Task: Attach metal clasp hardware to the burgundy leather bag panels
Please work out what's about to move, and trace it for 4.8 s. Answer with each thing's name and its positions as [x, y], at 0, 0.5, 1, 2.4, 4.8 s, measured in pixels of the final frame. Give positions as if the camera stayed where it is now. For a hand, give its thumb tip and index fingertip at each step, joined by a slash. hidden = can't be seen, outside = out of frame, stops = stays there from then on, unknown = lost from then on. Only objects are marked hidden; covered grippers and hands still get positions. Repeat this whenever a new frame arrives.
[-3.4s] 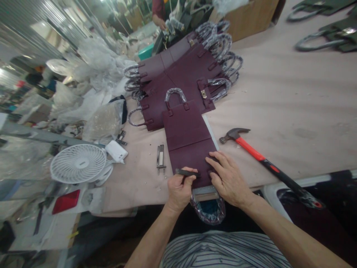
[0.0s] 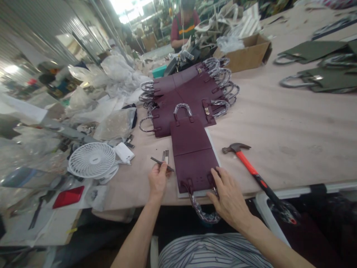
claw hammer with red and black handle: [251, 170] [251, 170] [251, 170] [251, 170] [233, 189]
flat dark metal punch: [161, 164] [156, 166] hidden [154, 174] [154, 174]
thin round metal punch: [163, 156] [163, 156] [163, 156] [190, 174] hidden
left hand: [166, 162]/[167, 164] [160, 165]/[161, 165] [159, 162]/[159, 162] [194, 173]/[194, 174] [202, 180]/[206, 180]
right hand: [213, 189]/[212, 171] [219, 192]/[225, 179] [217, 187]/[224, 178] [218, 191]/[225, 179] [237, 194]/[248, 203]

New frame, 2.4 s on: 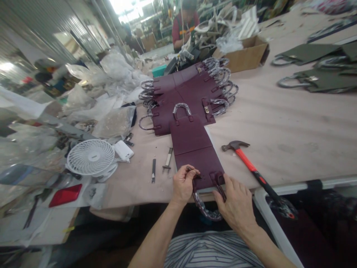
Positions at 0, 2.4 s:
claw hammer with red and black handle: [252, 169] [233, 183]
left hand: [194, 169]/[194, 170] [201, 176]/[206, 177]
right hand: [218, 187]/[224, 176] [238, 187]/[248, 197]

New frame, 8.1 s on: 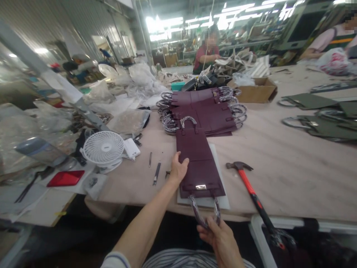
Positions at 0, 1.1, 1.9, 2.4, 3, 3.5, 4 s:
two-pronged metal punch: [168, 174] [168, 174] [168, 174] [170, 158] [175, 166] [178, 166] [180, 168]
left hand: [186, 159]/[180, 152] [155, 167]/[154, 170] [168, 167]/[165, 167] [170, 170]/[168, 171] [179, 186]/[178, 182] [180, 186]/[180, 183] [180, 188]/[182, 184]

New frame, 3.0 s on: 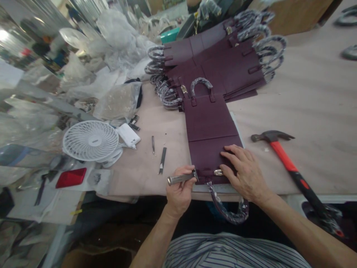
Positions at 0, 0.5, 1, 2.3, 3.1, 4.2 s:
claw hammer with red and black handle: [291, 168] [291, 168] [291, 168] [291, 168] [295, 176] hidden
two-pronged metal punch: [182, 178] [189, 171] [195, 175] hidden hidden hidden
left hand: [193, 178]/[191, 173] [195, 177]/[194, 174] [195, 178]/[196, 175] [202, 175]/[204, 173] [200, 173]/[202, 170] [202, 176]/[208, 173]
right hand: [222, 164]/[221, 154] [223, 164]/[221, 154] [223, 164]/[222, 154] [294, 174]/[296, 176] [282, 175]/[292, 185] unknown

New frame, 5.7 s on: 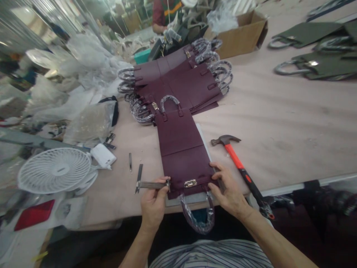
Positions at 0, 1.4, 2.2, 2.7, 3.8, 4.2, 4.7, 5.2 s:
claw hammer with red and black handle: [240, 167] [240, 167] [240, 167] [239, 166] [324, 178] [281, 186] hidden [263, 193]
two-pronged metal punch: [153, 185] [197, 172] [204, 178] [208, 179] [213, 177] [209, 175] [212, 178] [212, 182]
left hand: [166, 187]/[166, 184] [203, 176]/[204, 173] [207, 179]/[209, 177] [209, 181]/[212, 178] [209, 179]/[213, 178] [209, 179]/[213, 178] [211, 180]/[214, 180] [211, 180]/[215, 181]
right hand: [212, 183]/[213, 180] [218, 183]/[217, 177] [226, 190]/[220, 184] [244, 181]/[245, 177] [354, 227]/[355, 248] [309, 227]/[315, 238] outside [298, 226]/[313, 238]

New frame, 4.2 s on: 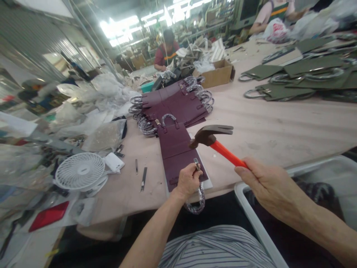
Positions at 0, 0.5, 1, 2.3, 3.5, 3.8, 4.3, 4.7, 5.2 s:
claw hammer with red and black handle: [234, 160] [319, 115] [231, 171] [231, 159] stops
two-pronged metal punch: [197, 165] [200, 166] [200, 170] [145, 164] [128, 178] stops
left hand: [199, 171]/[201, 170] [200, 172]/[202, 171] [200, 172]/[203, 172] [151, 166]/[152, 171] [145, 179]/[142, 180] [144, 179]/[142, 181] [144, 179]/[142, 181] [179, 180]/[178, 179] [179, 183]/[181, 181]
right hand: [236, 168]/[245, 179] [262, 159]/[268, 166] [239, 176]/[249, 184] [204, 175]/[201, 166] [194, 170]/[193, 167] [194, 170]/[193, 167] [195, 170]/[196, 171] [190, 176]/[189, 174] [196, 169]/[191, 171]

